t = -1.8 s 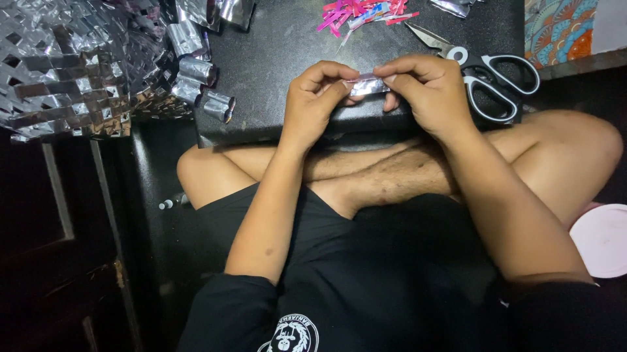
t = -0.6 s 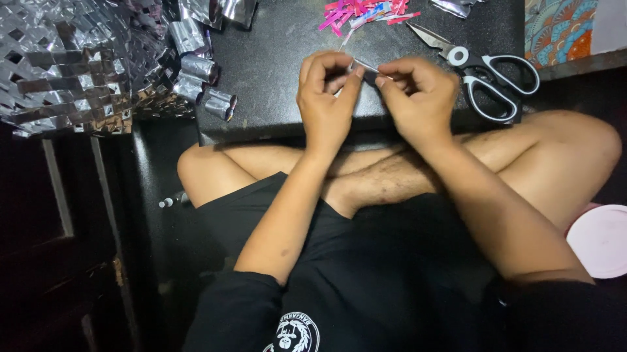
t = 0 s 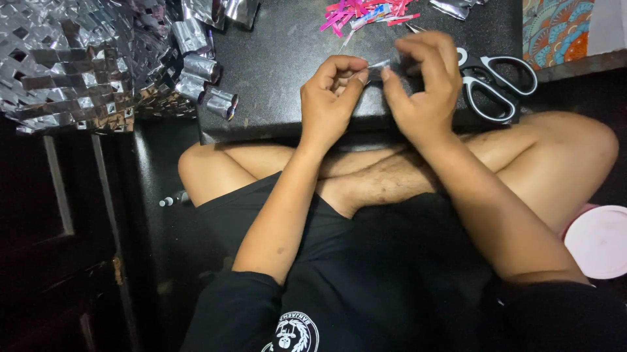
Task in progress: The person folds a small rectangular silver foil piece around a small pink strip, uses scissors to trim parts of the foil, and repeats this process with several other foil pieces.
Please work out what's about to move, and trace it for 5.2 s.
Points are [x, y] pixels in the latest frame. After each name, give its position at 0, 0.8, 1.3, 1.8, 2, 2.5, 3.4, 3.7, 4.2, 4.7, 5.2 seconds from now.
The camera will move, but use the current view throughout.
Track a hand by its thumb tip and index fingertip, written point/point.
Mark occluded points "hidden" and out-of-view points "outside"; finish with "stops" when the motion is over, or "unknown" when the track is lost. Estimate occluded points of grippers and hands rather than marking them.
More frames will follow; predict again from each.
small folded silver foil piece: [375, 68] [368, 78] [376, 78] [369, 70] [362, 62] [368, 78] [355, 107] [353, 93] [346, 82] [355, 103] [338, 107]
black and grey handled scissors: [474, 67] [474, 67] [474, 67] [474, 67] [464, 67] [396, 133] [412, 138] [402, 129] [402, 140] [426, 119] [452, 64]
left hand: [363, 79]/[362, 67] [361, 86]/[359, 66] [368, 83]/[368, 75] [358, 77]/[358, 69] [352, 71]/[352, 64] [351, 90]/[353, 81] [348, 116]/[345, 131] [362, 121]/[343, 88] [341, 97]/[337, 84] [349, 119]/[329, 133] [338, 131]/[326, 103]
right hand: [387, 72]/[398, 47] [380, 83]/[385, 72] [389, 77]/[393, 69] [418, 55]/[447, 20] [418, 51]/[428, 42] [373, 93]/[352, 69] [373, 101]/[364, 96] [378, 82]/[379, 85] [378, 101]/[355, 77] [411, 54]/[389, 59] [410, 48]/[406, 18]

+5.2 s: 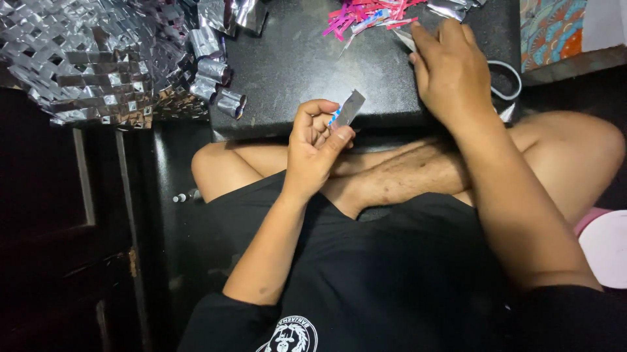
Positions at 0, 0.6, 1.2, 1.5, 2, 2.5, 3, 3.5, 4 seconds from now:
small folded silver foil piece: [347, 110] [354, 113] [354, 133] [366, 174] [353, 198] [354, 210] [364, 208] [360, 191] [344, 170]
left hand: [347, 134]/[335, 106] [358, 120]/[352, 116] [359, 146]/[356, 134] [348, 183]/[350, 181] [329, 197]/[340, 203] [332, 215]/[338, 215] [354, 232]/[353, 226] [366, 217]/[360, 211] [331, 169]/[334, 166]
right hand: [417, 54]/[413, 25] [370, 117]/[370, 113] [363, 132]/[374, 139] [375, 177]/[391, 182] [378, 213]/[382, 207] [372, 221]/[376, 213] [360, 207]/[372, 194] [365, 168]/[349, 143] [345, 163]/[343, 166]

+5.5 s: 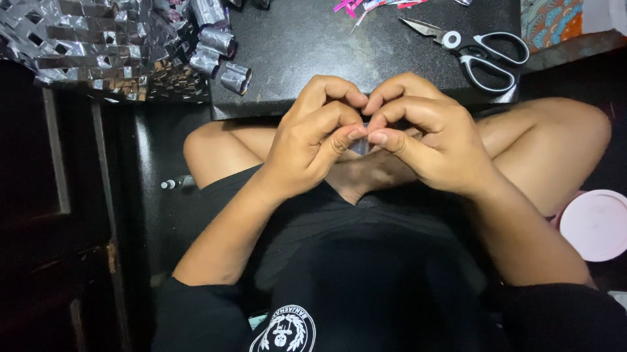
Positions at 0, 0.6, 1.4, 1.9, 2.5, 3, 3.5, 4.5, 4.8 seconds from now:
small folded silver foil piece: [361, 144] [368, 165] [375, 161] [373, 152] [380, 134] [368, 99] [356, 85] [338, 98] [375, 106]
black and grey handled scissors: [467, 49] [467, 49] [467, 49] [467, 49] [467, 49] [467, 49] [452, 61] [494, 83] [426, 132]
left hand: [364, 132]/[361, 137] [360, 197]/[351, 170] [371, 176]/[361, 167] [362, 168]/[354, 159] [362, 139]/[350, 117] [352, 107]/[352, 96] [340, 98]/[340, 89] [326, 97]/[328, 120] [372, 105]/[365, 114]
right hand: [375, 138]/[372, 136] [390, 161]/[396, 175] [385, 159]/[385, 156] [383, 165]/[390, 154] [392, 143]/[396, 118] [421, 51]/[436, 6] [406, 54]/[416, 39] [525, 14]/outside [389, 105]/[387, 93]

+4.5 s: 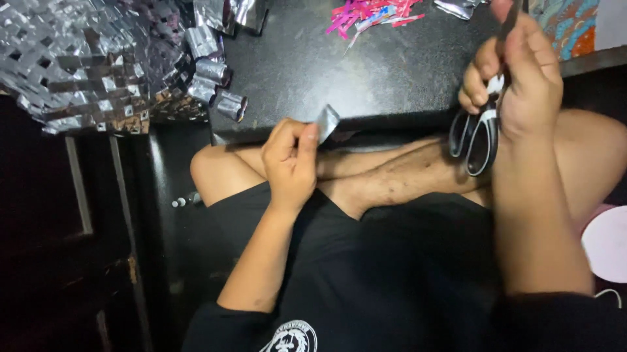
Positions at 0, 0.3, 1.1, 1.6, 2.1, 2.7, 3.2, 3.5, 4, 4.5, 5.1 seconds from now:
small folded silver foil piece: [325, 124] [366, 128] [360, 106] [363, 110] [357, 115] [355, 126] [359, 133] [351, 133] [359, 144] [362, 146] [369, 200]
black and grey handled scissors: [490, 100] [419, 151] [398, 163] [392, 169] [419, 152] [446, 63] [437, 78] stops
left hand: [313, 124]/[317, 145] [359, 130]/[354, 138] [348, 120]/[348, 105] [349, 120]/[348, 104] [341, 130]/[342, 116] [342, 140]/[340, 115] [348, 126]/[350, 116] [342, 121]/[342, 112] [349, 135]/[348, 133] [352, 139]/[353, 148] [343, 205]/[348, 203]
right hand: [517, 31]/[500, 8] [382, 125]/[380, 112] [383, 125]/[366, 88] [371, 127]/[350, 95] [401, 102]/[384, 75] [405, 51]/[402, 22] [368, 136]/[370, 129] [368, 145]/[372, 136] [371, 135]/[374, 139] [375, 139]/[379, 153] [390, 207]/[390, 201]

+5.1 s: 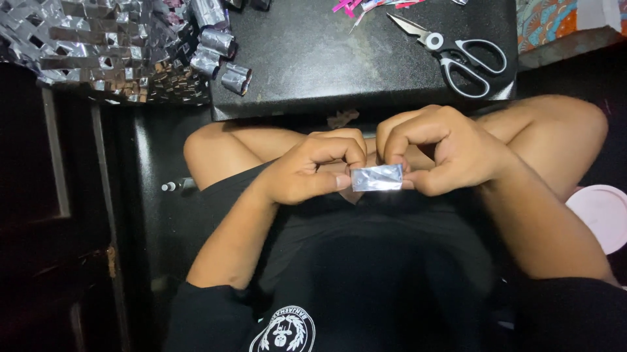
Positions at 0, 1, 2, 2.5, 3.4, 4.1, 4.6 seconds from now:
small folded silver foil piece: [377, 178] [383, 169] [367, 142] [357, 128] [368, 160] [374, 141] [383, 132]
left hand: [352, 181]/[354, 182] [375, 200]/[371, 187] [345, 155]/[362, 150] [352, 142]/[355, 120] [357, 171]/[348, 165] [362, 153]/[363, 136] [369, 148]/[365, 130]
right hand: [397, 185]/[397, 179] [376, 146]/[394, 137] [374, 134]/[381, 133] [372, 141]/[369, 116] [384, 169]/[386, 165] [390, 138]/[390, 129] [379, 145]/[382, 130]

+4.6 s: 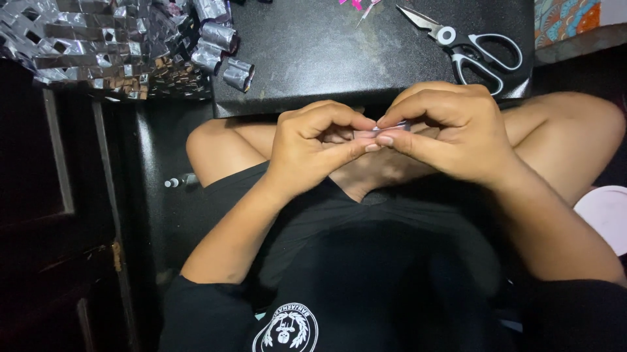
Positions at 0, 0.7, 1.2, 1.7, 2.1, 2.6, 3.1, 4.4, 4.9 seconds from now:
small folded silver foil piece: [388, 129] [376, 120] [357, 102] [359, 79] [379, 90] [372, 89] [376, 108] [372, 110] [374, 116]
black and grey handled scissors: [461, 47] [461, 47] [461, 47] [466, 49] [417, 130] [486, 88] [441, 117] [438, 118] [434, 122]
left hand: [374, 145]/[369, 127] [366, 130]/[365, 114] [337, 116]/[338, 102] [342, 95]/[342, 81] [358, 93]/[346, 88] [364, 95]/[362, 123] [374, 113]/[365, 132] [372, 115]/[367, 103] [375, 118]/[374, 107]
right hand: [383, 142]/[387, 126] [389, 121]/[400, 118] [439, 46]/[441, 21] [418, 45]/[425, 29] [387, 106]/[366, 79] [482, 32]/[461, 16] [394, 104]/[392, 101] [384, 110]/[386, 100] [382, 120]/[382, 113]

